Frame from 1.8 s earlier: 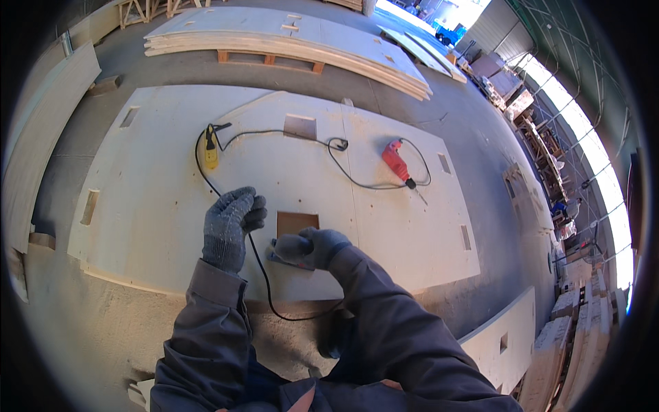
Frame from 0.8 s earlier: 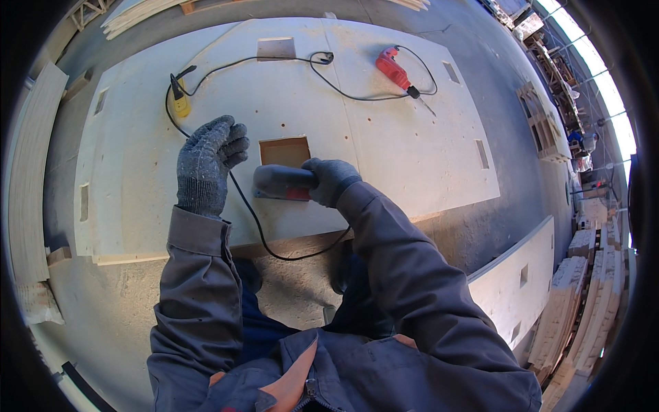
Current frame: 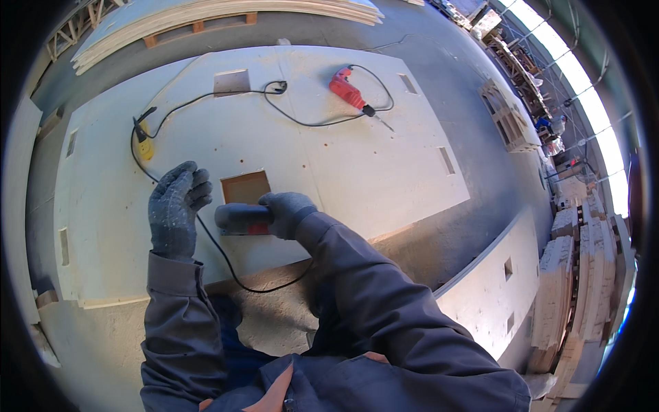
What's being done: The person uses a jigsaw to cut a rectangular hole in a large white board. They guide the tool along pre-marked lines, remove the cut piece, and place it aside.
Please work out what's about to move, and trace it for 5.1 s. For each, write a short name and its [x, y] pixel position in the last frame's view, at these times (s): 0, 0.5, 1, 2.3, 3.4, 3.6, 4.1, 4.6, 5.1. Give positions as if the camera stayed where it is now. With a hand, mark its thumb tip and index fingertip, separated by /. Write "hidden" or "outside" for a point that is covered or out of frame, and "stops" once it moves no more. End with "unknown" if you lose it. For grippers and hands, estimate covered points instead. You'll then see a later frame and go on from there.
left hand: [181, 176]/[191, 165] [181, 176]/[190, 163] [194, 175]/[202, 164] [199, 175]/[205, 165] [198, 179]/[204, 166] [198, 179]/[204, 167] [197, 180]/[204, 167] [198, 180]/[204, 167] [202, 183]/[207, 171]

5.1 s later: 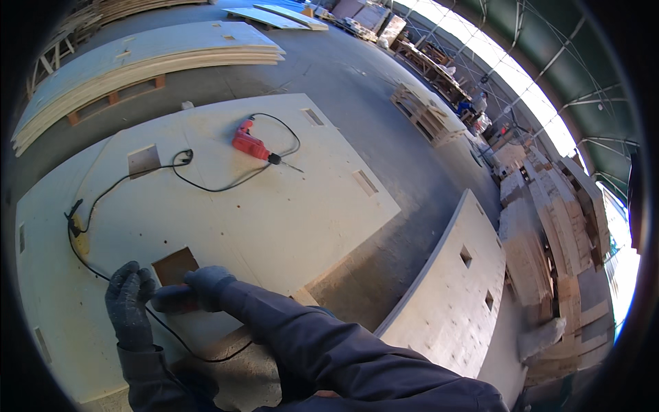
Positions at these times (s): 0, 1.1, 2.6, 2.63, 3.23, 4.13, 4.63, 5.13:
red and grey corded jigsaw: [176, 300] [174, 301] [264, 209] [267, 210] [290, 210] [281, 218] stops
left hand: [130, 277]/[132, 265] [132, 275]/[134, 263] [127, 273]/[131, 262] [128, 272]/[132, 262] [135, 273]/[138, 263] [118, 282]/[120, 269] [102, 288]/[104, 275] [95, 296]/[99, 283]
right hand: [199, 302]/[193, 285] [202, 295]/[195, 287] [285, 211]/[286, 212] [291, 211]/[291, 212] [310, 211]/[309, 213] [322, 208]/[325, 212] [204, 271]/[201, 249] [173, 277]/[174, 256]

